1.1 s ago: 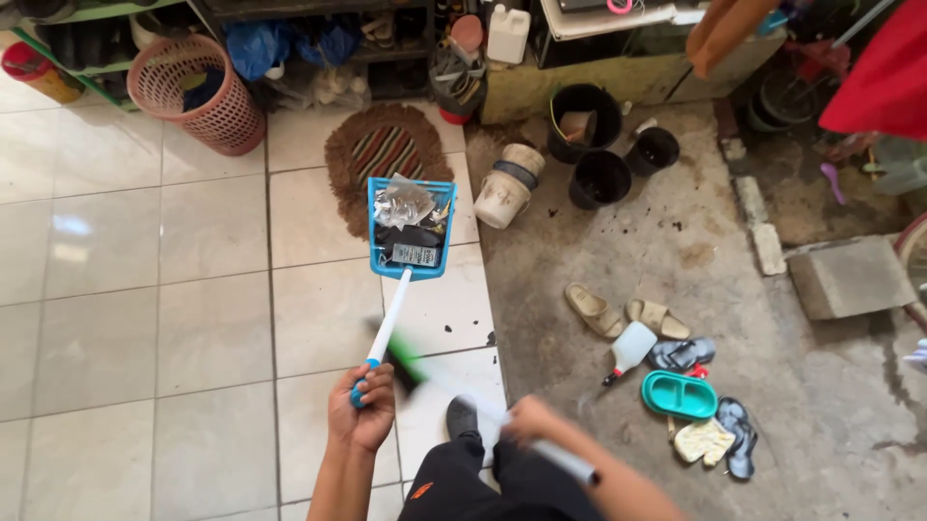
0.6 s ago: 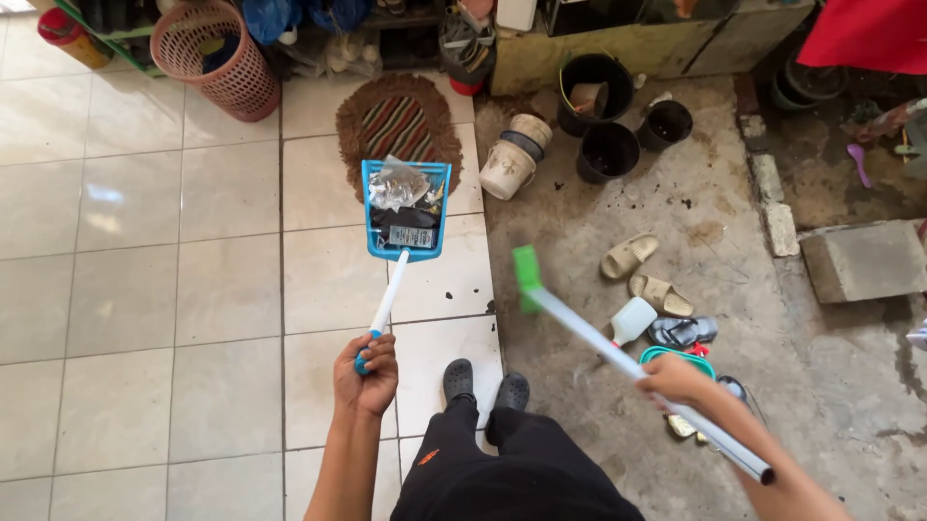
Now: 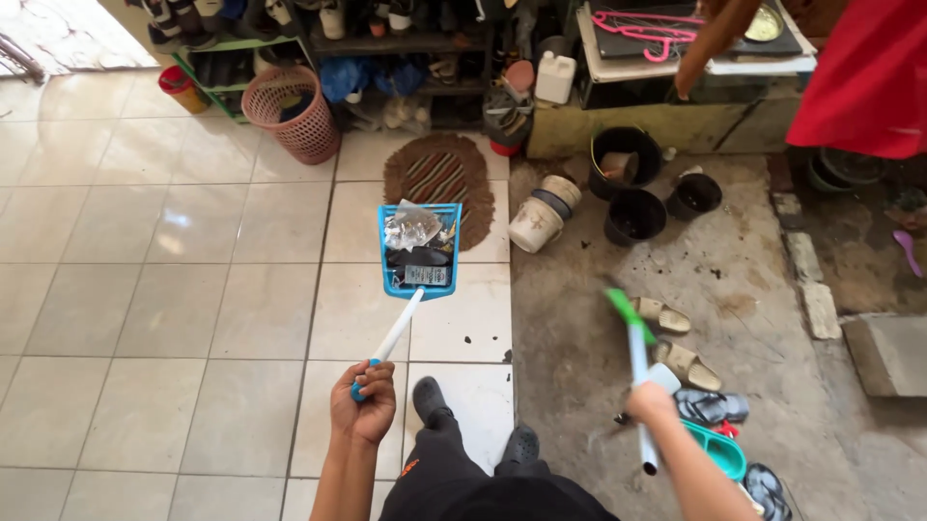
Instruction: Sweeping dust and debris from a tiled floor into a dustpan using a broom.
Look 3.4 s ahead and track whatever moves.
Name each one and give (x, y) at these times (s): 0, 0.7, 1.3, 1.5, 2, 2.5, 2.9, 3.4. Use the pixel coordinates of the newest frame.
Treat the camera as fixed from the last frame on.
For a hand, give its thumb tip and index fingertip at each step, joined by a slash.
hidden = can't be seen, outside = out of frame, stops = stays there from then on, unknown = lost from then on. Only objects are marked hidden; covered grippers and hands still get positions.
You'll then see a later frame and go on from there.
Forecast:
blue long-handled dustpan with debris: (419, 265) (333, 147) (338, 61) (343, 57) (327, 39) (360, 47) (409, 106) (424, 115)
green broom with pale blue handle: (637, 362) (482, 241) (504, 128) (497, 116) (470, 112) (471, 126) (485, 161) (494, 205)
left hand: (363, 363)/(364, 369) (298, 214)/(301, 219) (308, 110)/(310, 116) (315, 103)/(318, 109) (287, 80)/(289, 86) (323, 74)/(322, 79) (401, 99)/(398, 102) (416, 110)/(414, 118)
right hand: (632, 407)/(639, 403) (505, 265)/(503, 266) (516, 136)/(518, 147) (511, 116)/(514, 129) (479, 118)/(479, 130) (474, 134)/(473, 143) (486, 184)/(484, 187) (496, 232)/(497, 238)

